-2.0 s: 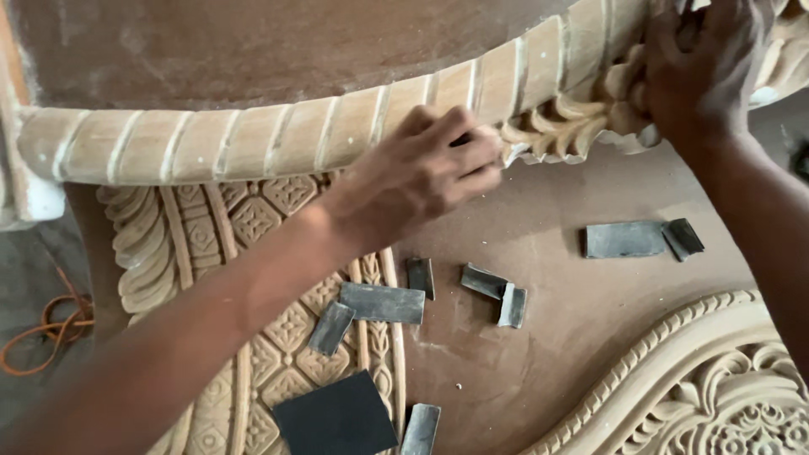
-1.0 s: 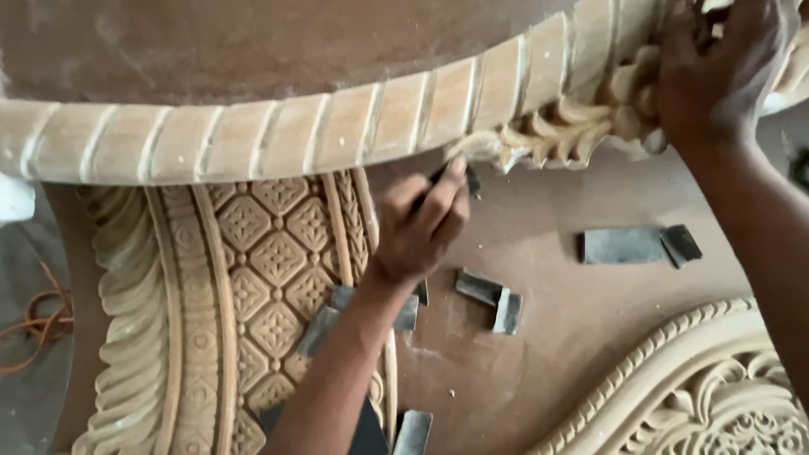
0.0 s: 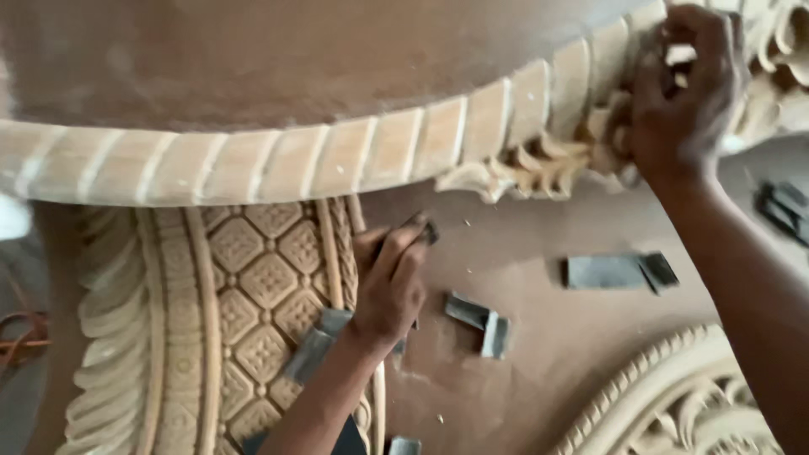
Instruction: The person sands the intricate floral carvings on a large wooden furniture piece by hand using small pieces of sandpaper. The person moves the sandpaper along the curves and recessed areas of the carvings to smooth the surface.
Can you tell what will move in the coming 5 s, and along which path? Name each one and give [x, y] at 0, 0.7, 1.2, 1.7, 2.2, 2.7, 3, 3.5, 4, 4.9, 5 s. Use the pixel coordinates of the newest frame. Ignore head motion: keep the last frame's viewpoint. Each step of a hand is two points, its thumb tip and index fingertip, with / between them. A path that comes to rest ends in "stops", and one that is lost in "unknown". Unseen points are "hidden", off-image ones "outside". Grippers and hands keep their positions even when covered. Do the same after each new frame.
small folded dark sandpaper piece: [423, 233] [453, 229] [476, 225] [454, 240] hidden hidden hidden hidden hidden hidden hidden
left hand: [432, 226]/[437, 227] [480, 181]/[523, 185] [466, 221]/[482, 213] [457, 235]/[457, 225] [500, 164]/[551, 149] [544, 231]/[560, 236] [480, 159]/[513, 150] [480, 151]/[511, 157] [521, 156]/[567, 143] [543, 175]/[578, 178] [527, 167]/[570, 180]

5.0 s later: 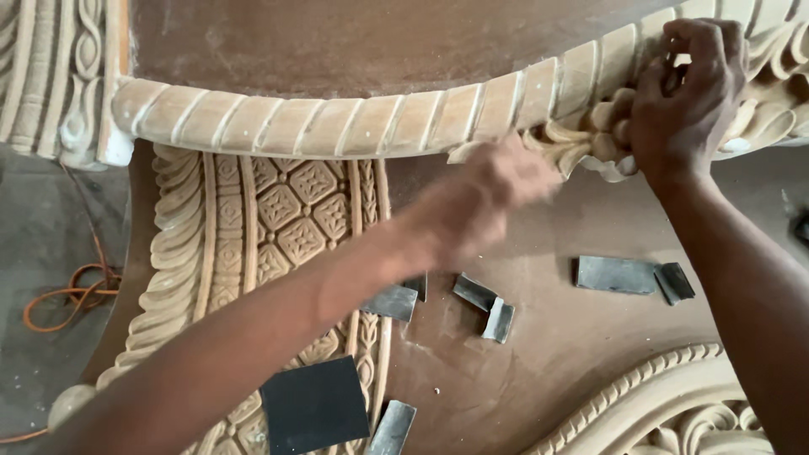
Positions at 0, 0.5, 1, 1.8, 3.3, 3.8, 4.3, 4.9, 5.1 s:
left hand: [501, 158]/[538, 170] [500, 148]/[536, 140] [484, 148]/[516, 143] [495, 134]/[511, 157] [502, 115]/[478, 115] [534, 111]/[502, 91] [545, 142]/[527, 133] [522, 172]/[537, 175] [512, 187]/[509, 173]
right hand: [671, 82]/[672, 55] [666, 77]/[666, 53] [652, 78]/[658, 59] [661, 80]/[663, 55] [634, 62]/[643, 53] [638, 60]/[653, 35] [644, 61]/[660, 32] [638, 55]/[650, 41] [645, 53]/[649, 47]

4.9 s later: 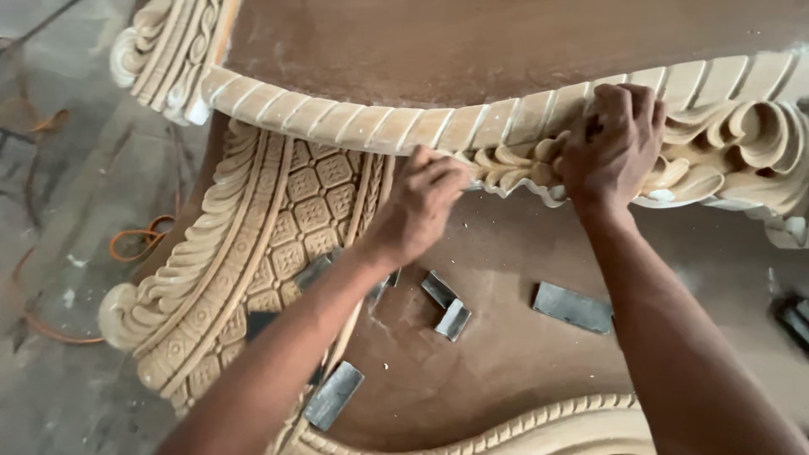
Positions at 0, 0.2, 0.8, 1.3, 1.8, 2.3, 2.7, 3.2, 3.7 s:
small folded dark sandpaper piece: hidden [423, 184] [444, 248] [504, 243] [505, 254] [406, 290] [419, 300] [431, 272] [480, 222]
left hand: [456, 183]/[466, 187] [441, 191]/[440, 179] [440, 234]/[449, 216] [487, 206]/[487, 191] [464, 269]/[460, 253] [381, 304]/[375, 295] [384, 286]/[388, 278] [418, 260]/[432, 237] [461, 106]/[472, 102]
right hand: [590, 112]/[599, 102] [602, 113]/[604, 107] [461, 251]/[446, 227] [520, 243]/[513, 217] [528, 264]/[524, 241] [384, 359]/[473, 290] [416, 334]/[458, 320] [412, 298]/[453, 271] [461, 228]/[490, 219]

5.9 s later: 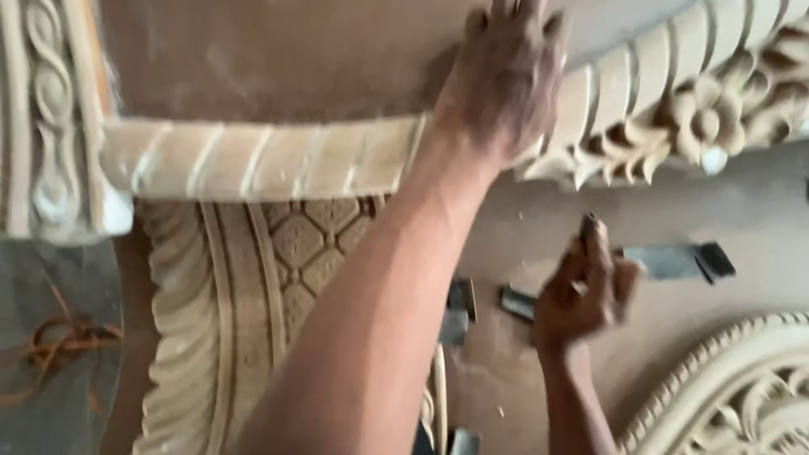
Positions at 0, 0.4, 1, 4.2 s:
small folded dark sandpaper piece: [588, 233] [579, 249] [588, 205] [581, 173]
left hand: [550, 40]/outside [551, 44]/outside [550, 61]/[548, 22] [528, 53]/[524, 29]
right hand: [593, 224]/[611, 209] [578, 247]/[593, 229] [580, 222]/[593, 185] [587, 209]/[583, 167]

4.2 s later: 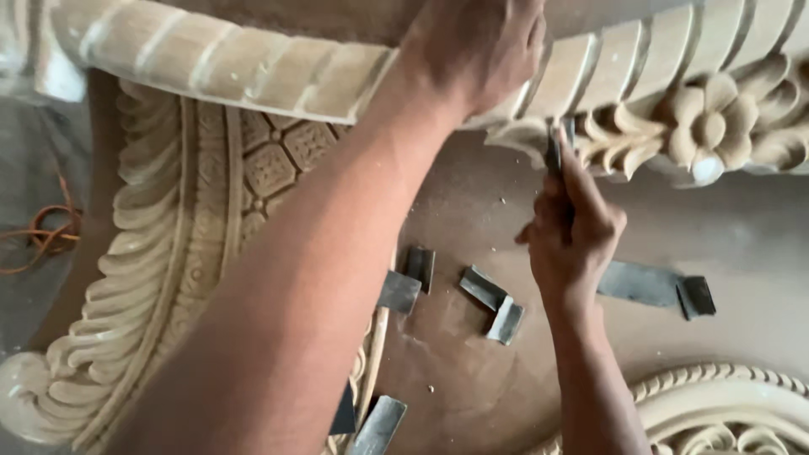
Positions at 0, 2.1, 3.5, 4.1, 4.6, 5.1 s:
small folded dark sandpaper piece: [559, 149] [584, 196] [571, 168] [565, 168] [592, 244] [607, 210]
left hand: [535, 6]/outside [533, 19]/outside [512, 26]/outside [501, 25]/outside [502, 22]/outside [507, 31]/outside
right hand: [558, 190]/[560, 141] [572, 198]/[613, 175] [565, 189]/[587, 163] [560, 187]/[589, 158] [579, 248]/[610, 226] [588, 222]/[621, 200]

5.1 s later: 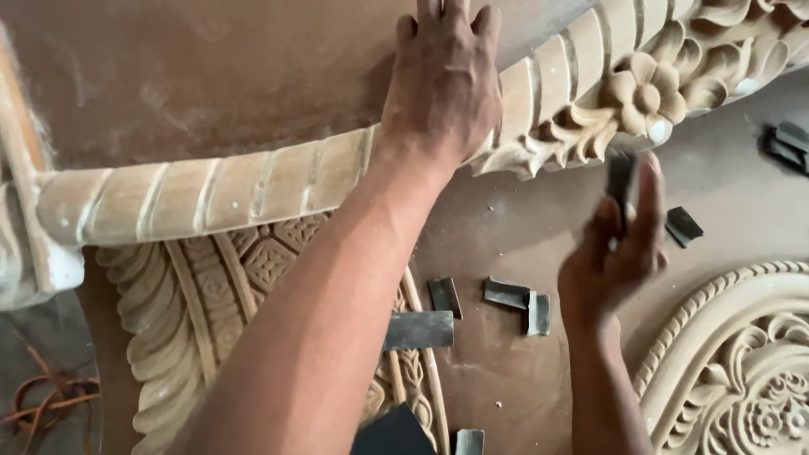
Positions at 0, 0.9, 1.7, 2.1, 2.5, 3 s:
small folded dark sandpaper piece: [621, 179] [571, 155] [594, 126] [573, 130] [572, 153] [559, 190]
left hand: [475, 59]/[475, 23] [468, 35]/outside [462, 48]/outside [461, 45]/outside [461, 38]/outside [458, 28]/outside
right hand: [606, 195]/[631, 168] [576, 192]/[569, 144] [588, 170]/[590, 130] [573, 162]/[569, 124] [568, 178]/[572, 143] [564, 212]/[554, 173]

